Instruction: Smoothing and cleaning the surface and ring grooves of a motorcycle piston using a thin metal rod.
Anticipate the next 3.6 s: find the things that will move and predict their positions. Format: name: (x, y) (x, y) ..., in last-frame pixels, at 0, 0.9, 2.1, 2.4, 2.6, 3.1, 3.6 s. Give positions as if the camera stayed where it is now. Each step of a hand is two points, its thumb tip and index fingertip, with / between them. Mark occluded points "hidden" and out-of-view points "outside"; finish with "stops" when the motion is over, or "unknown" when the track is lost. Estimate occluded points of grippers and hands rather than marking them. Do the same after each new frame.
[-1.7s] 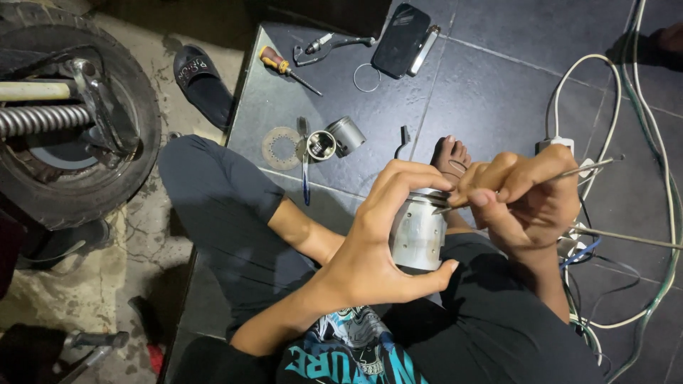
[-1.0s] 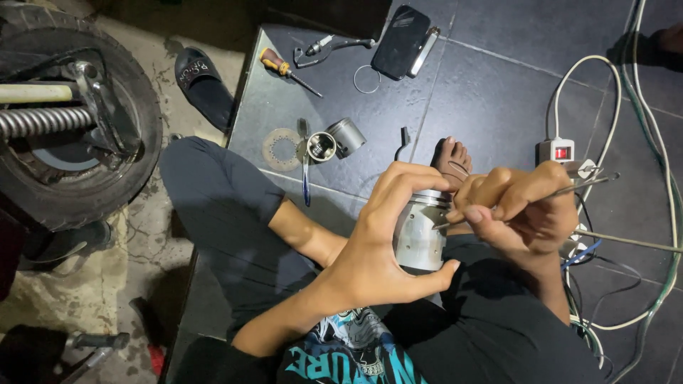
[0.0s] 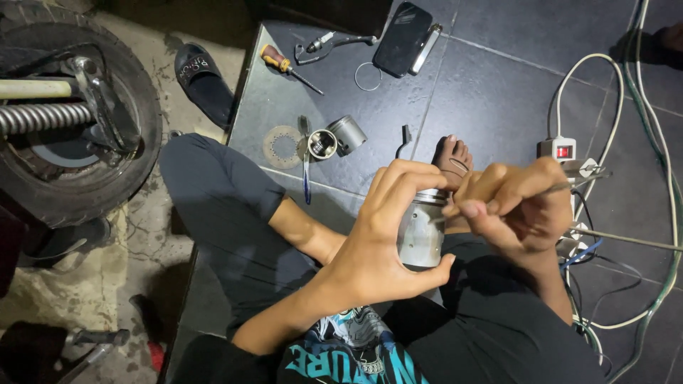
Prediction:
silver piston with drilled holes: (423, 229) (422, 229) (410, 230) (406, 223) (404, 218) (377, 192) (395, 185)
black-handled wire brush: (402, 144) (402, 144) (402, 144) (402, 144) (423, 145) (422, 116) (508, 72)
left hand: (448, 256)/(449, 184) (446, 256)/(447, 185) (442, 275)/(425, 181) (442, 259)/(410, 174) (440, 261)/(404, 166) (410, 236)/(366, 138) (432, 229)/(382, 119)
right hand: (466, 209)/(503, 205) (468, 200)/(509, 195) (424, 154)/(450, 137) (462, 138)/(466, 137) (390, 157)/(414, 163) (409, 122)/(412, 127) (467, 88)/(457, 76)

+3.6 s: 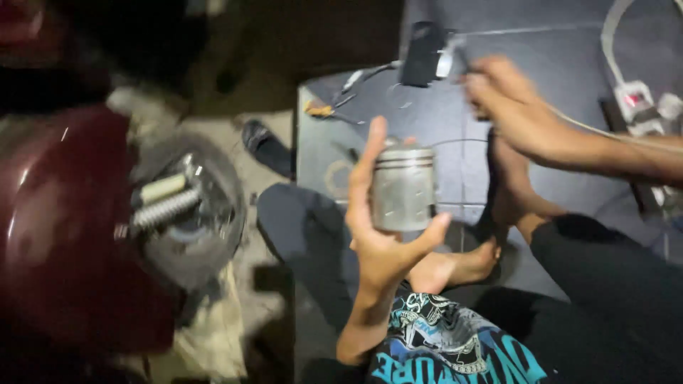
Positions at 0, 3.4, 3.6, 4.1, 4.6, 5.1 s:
silver piston with drilled holes: (403, 189) (439, 144) (455, 141) (421, 156) (371, 154) (388, 157)
black-handled wire brush: (467, 73) hidden hidden hidden hidden (209, 252)
left hand: (448, 221)/(379, 137) (528, 315)/(553, 325) (290, 286)/(335, 209) (450, 204)/(405, 104) (419, 198)/(352, 108) (421, 204)/(373, 116)
right hand: (476, 86)/(465, 78) (475, 180)/(502, 111) (469, 202)/(538, 114) (437, 205)/(485, 121) (458, 209)/(427, 175) (472, 215)/(433, 188)

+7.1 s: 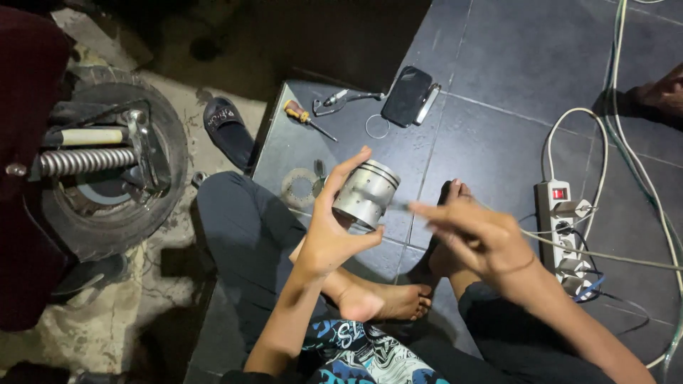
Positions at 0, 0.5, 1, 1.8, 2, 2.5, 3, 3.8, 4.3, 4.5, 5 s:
black-handled wire brush: (403, 208) (409, 195) (408, 197) (403, 203) (394, 214) (400, 206) (401, 194) (392, 198) (384, 208) (397, 192) (383, 211)
right hand: (433, 238)/(414, 208) (436, 223)/(422, 201) (435, 222)/(419, 203) (429, 224)/(411, 204) (423, 231)/(402, 213) (432, 228)/(413, 213) (438, 218)/(412, 199) (423, 228)/(398, 197) (415, 236)/(392, 208) (422, 227)/(403, 194) (418, 235)/(393, 211)

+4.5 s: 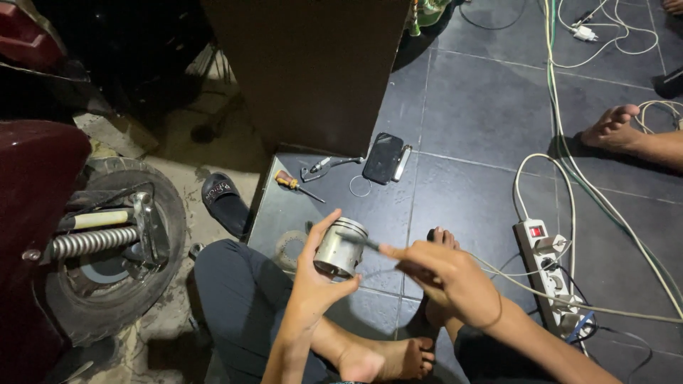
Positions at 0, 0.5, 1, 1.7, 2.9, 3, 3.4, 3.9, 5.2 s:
black-handled wire brush: (377, 247) (366, 266) (363, 269) (363, 267) (365, 261) (378, 240) (371, 255) (371, 262) (369, 262)
right hand: (404, 278)/(381, 248) (400, 286)/(375, 265) (394, 287)/(372, 268) (397, 285)/(372, 266) (397, 282)/(375, 263) (407, 268)/(384, 240) (402, 277)/(380, 255) (401, 280)/(382, 262) (397, 283)/(378, 264)

